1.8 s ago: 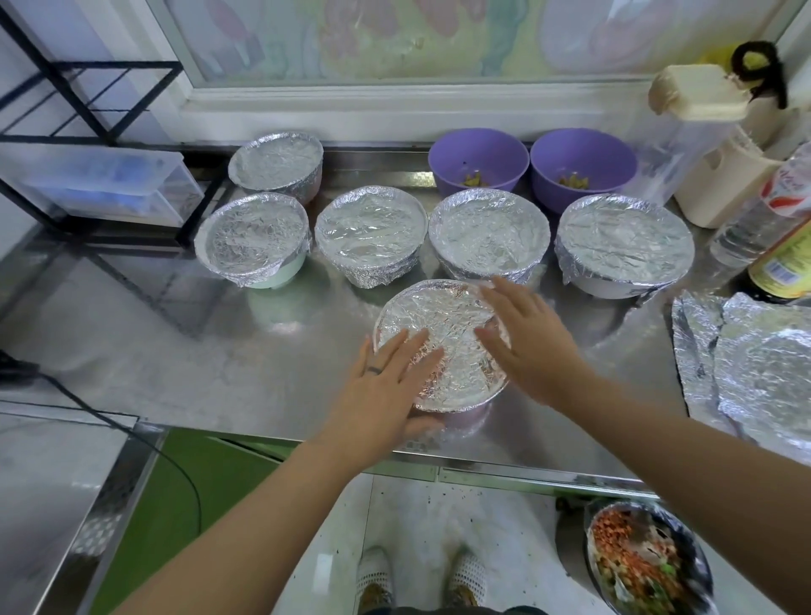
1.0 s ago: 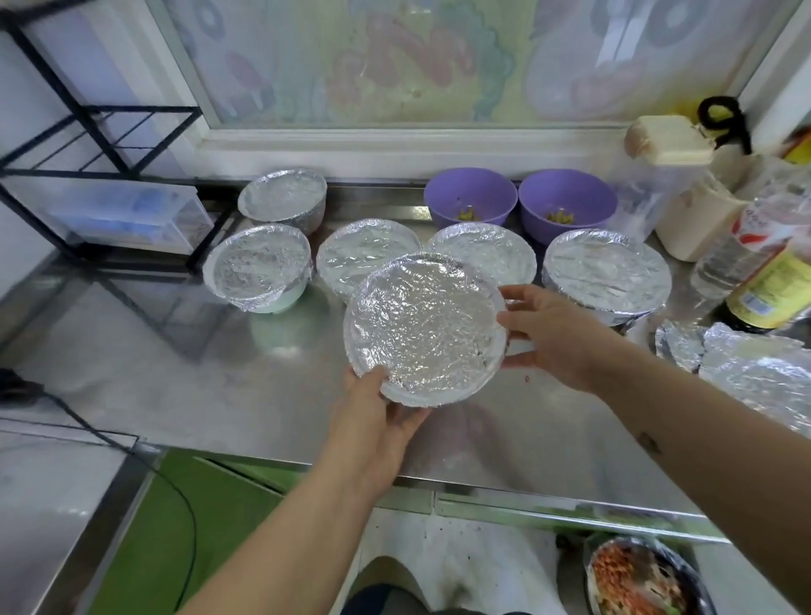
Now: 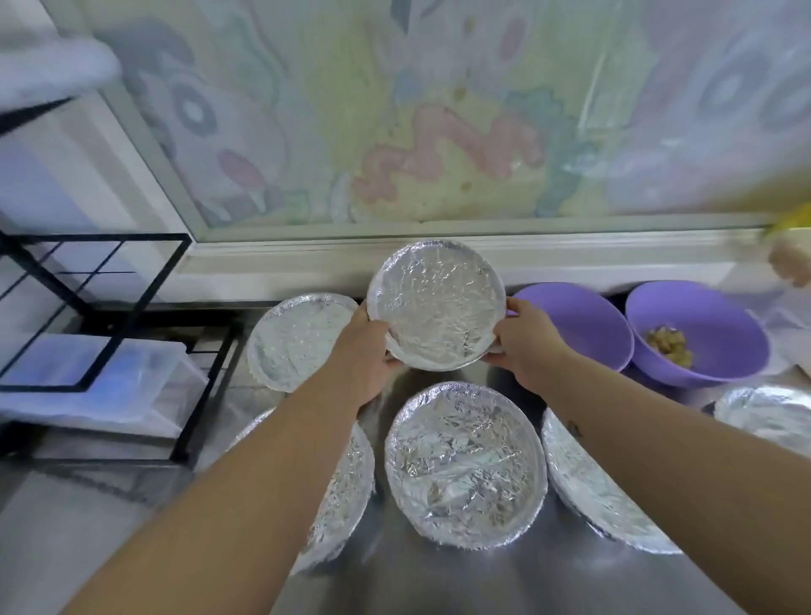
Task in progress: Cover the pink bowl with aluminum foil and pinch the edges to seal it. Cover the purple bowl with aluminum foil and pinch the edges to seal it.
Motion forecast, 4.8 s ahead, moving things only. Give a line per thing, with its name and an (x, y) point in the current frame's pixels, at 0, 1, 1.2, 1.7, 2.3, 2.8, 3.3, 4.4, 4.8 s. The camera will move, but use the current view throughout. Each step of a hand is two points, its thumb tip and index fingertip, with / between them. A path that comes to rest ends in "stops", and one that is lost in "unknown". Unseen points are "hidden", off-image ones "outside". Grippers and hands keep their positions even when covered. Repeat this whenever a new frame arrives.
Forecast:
foil-covered pink bowl: (436, 304) (434, 335) stops
purple bowl with food pieces: (577, 326) (577, 326) (577, 326) (559, 332) (619, 311) outside outside outside outside
left hand: (390, 338)/(389, 305) (394, 353)/(390, 352) (428, 334)/(418, 302) (484, 390)/(483, 385) (579, 312)/(518, 282) outside outside outside outside
right hand: (496, 337)/(484, 305) (490, 349)/(492, 358) (604, 333)/(597, 347) (615, 354)/(621, 380) (709, 343)/(699, 355) outside outside outside outside

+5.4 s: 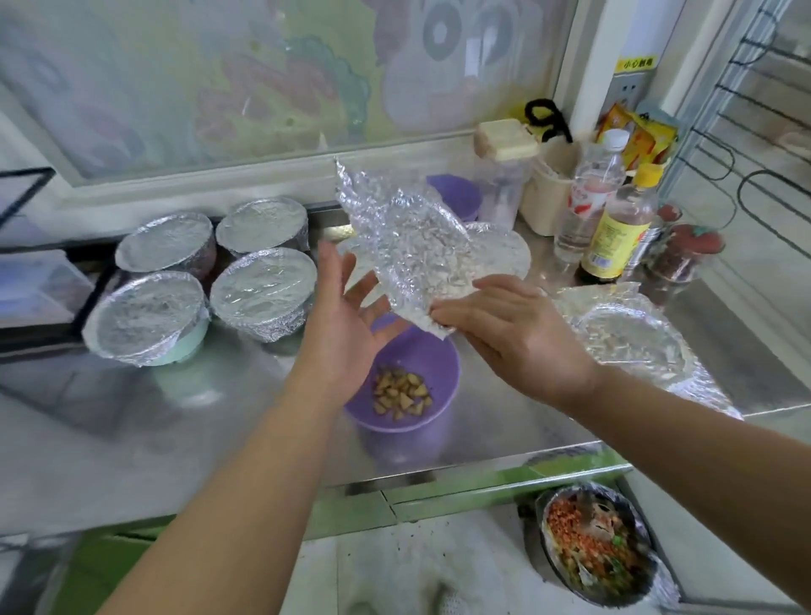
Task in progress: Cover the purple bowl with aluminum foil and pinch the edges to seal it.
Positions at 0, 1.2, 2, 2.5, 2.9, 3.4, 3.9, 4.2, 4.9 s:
aluminum foil sheet: (408, 243) (379, 391) (348, 413) (363, 401) (359, 399) (363, 403) (369, 401) (364, 395) (360, 392)
left hand: (329, 240)/(371, 256) (376, 366)/(373, 329) (367, 393)/(343, 350) (421, 411)/(404, 352) (416, 421)/(394, 355) (416, 423)/(397, 358) (434, 413)/(413, 358) (404, 405)/(382, 346) (363, 380)/(357, 341)
right hand: (457, 318)/(441, 313) (430, 347)/(443, 296) (401, 341)/(456, 313) (427, 368)/(449, 318) (428, 334)/(441, 321) (440, 342)/(429, 328) (434, 344)/(432, 322) (376, 367)/(382, 330) (354, 367)/(348, 340)

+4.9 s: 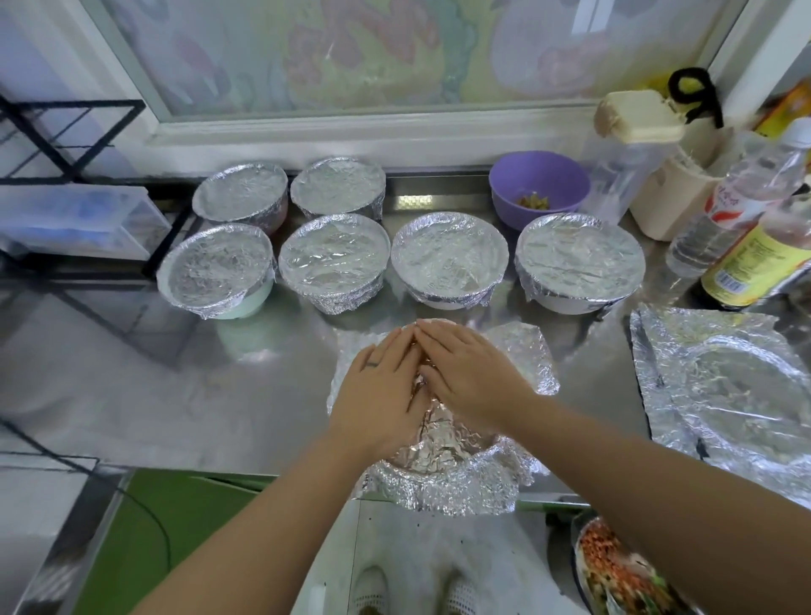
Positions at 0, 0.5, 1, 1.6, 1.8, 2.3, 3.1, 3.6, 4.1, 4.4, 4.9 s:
purple bowl with food pieces: (431, 399) (431, 399) (431, 399) (431, 399) (431, 399) (431, 399) (431, 399) (431, 399) (423, 407) stops
aluminum foil sheet: (440, 412) (442, 417) (444, 414) (445, 415) (438, 415) (444, 411) (422, 411) (414, 414) (425, 406) (423, 411) (421, 411)
left hand: (429, 380)/(426, 334) (389, 357)/(401, 334) (378, 384)/(365, 351) (363, 408)/(353, 382) (363, 382)/(350, 348) (445, 369)/(444, 333) (407, 352)/(403, 320) (404, 353)/(405, 330) (376, 357)/(391, 337) (393, 336)/(400, 318) (373, 352)/(394, 341)
right hand: (422, 365)/(416, 329) (419, 356)/(419, 324) (420, 352)/(432, 317) (416, 356)/(429, 316) (435, 331)/(448, 296) (475, 379)/(486, 349) (469, 307)/(447, 328) (460, 367)/(458, 346) (462, 339)/(441, 342) (496, 348)/(492, 322) (486, 376)/(478, 353)

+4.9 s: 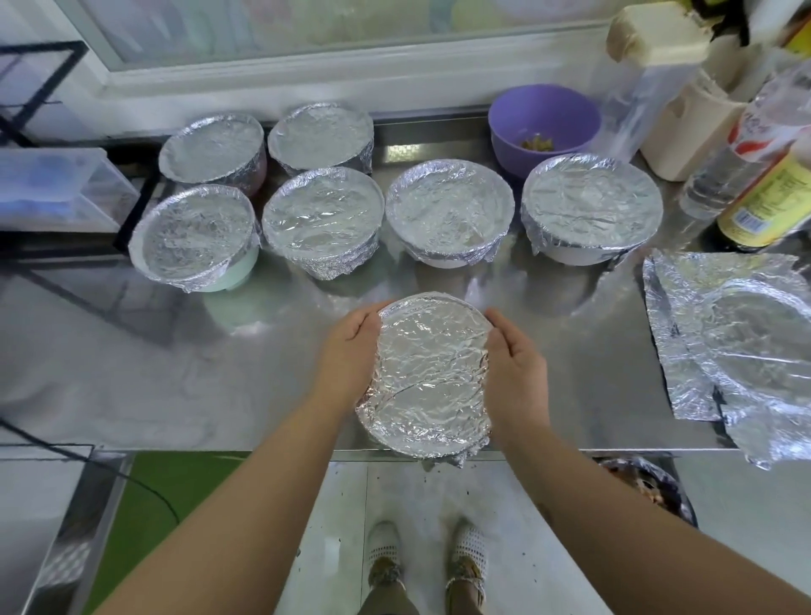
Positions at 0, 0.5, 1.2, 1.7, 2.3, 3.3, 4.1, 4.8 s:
aluminum foil sheet: (428, 375) (428, 367) (426, 369) (430, 365) (424, 349) (420, 348) (421, 344) (423, 337)
left hand: (374, 317)/(396, 304) (371, 307)/(371, 278) (376, 304)/(393, 316) (443, 428)/(415, 347) (413, 425)/(384, 410) (426, 420)/(428, 426) (402, 409)/(397, 407) (394, 403)/(391, 398)
right hand: (496, 335)/(486, 312) (477, 298)/(472, 278) (489, 324)/(466, 313) (447, 444)/(436, 351) (437, 441)/(430, 329) (420, 411)/(424, 294) (449, 433)/(420, 332) (449, 395)/(454, 406)

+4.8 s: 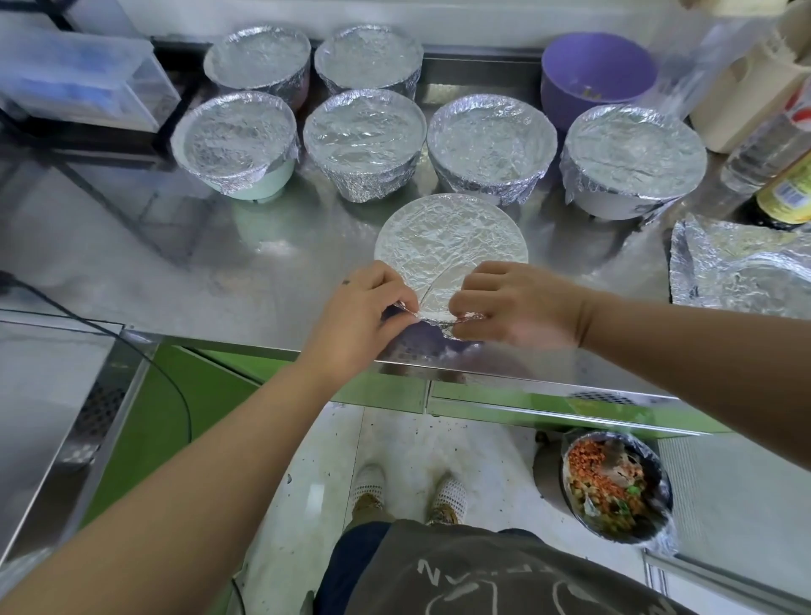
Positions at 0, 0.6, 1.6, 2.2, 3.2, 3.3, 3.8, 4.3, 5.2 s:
purple bowl with food pieces: (450, 275) (451, 269) (453, 266) (449, 260) (439, 255) (439, 254) (437, 253) (440, 253) (427, 256)
aluminum foil sheet: (450, 259) (452, 257) (453, 256) (448, 253) (438, 248) (438, 248) (437, 247) (440, 249) (427, 251)
left hand: (412, 319)/(410, 313) (411, 320)/(409, 312) (442, 326)/(428, 320) (440, 326)/(430, 318) (415, 317)/(414, 301) (421, 319)/(416, 302) (438, 315)/(426, 308) (450, 313)/(434, 312) (440, 333)/(436, 333)
right hand: (467, 317)/(470, 328) (444, 318)/(451, 319) (442, 309)/(455, 305) (447, 312)/(458, 273) (460, 304)/(469, 300) (458, 306)/(469, 301) (451, 295)/(464, 289) (425, 314)/(445, 269) (457, 309)/(460, 307)

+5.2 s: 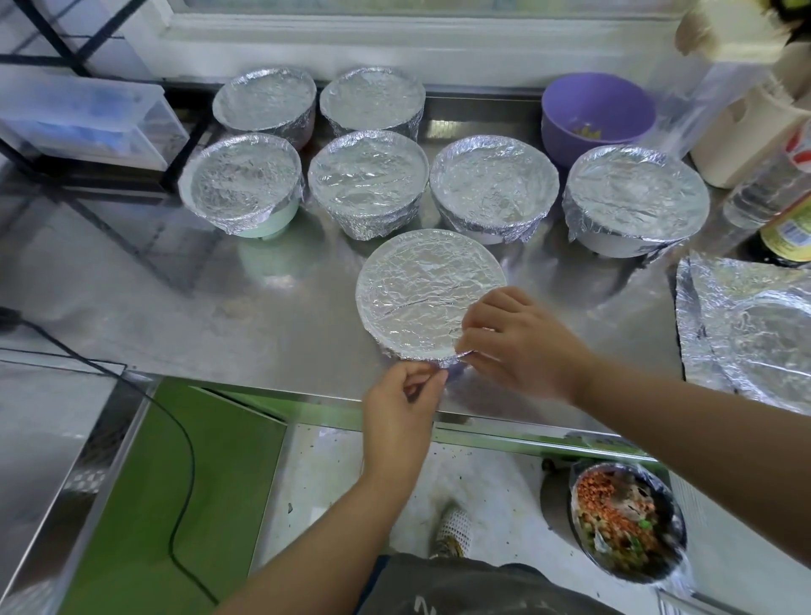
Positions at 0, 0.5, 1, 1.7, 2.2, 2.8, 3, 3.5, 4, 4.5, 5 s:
left hand: (444, 377)/(440, 377) (443, 360)/(445, 372) (430, 353)/(443, 355) (402, 334)/(390, 297) (401, 318)/(394, 292) (382, 347)/(374, 318) (440, 378)/(394, 318) (389, 339)/(381, 334) (390, 340)/(387, 342) (403, 337)/(417, 331) (415, 342)/(422, 341)
right hand: (461, 352)/(465, 351) (453, 348)/(458, 351) (441, 340)/(445, 325) (462, 258)/(468, 261) (462, 265)/(475, 263) (434, 353)/(444, 238) (420, 341)/(435, 235) (417, 315)/(464, 234) (411, 324)/(465, 235) (404, 318)/(465, 240) (411, 303)/(473, 240)

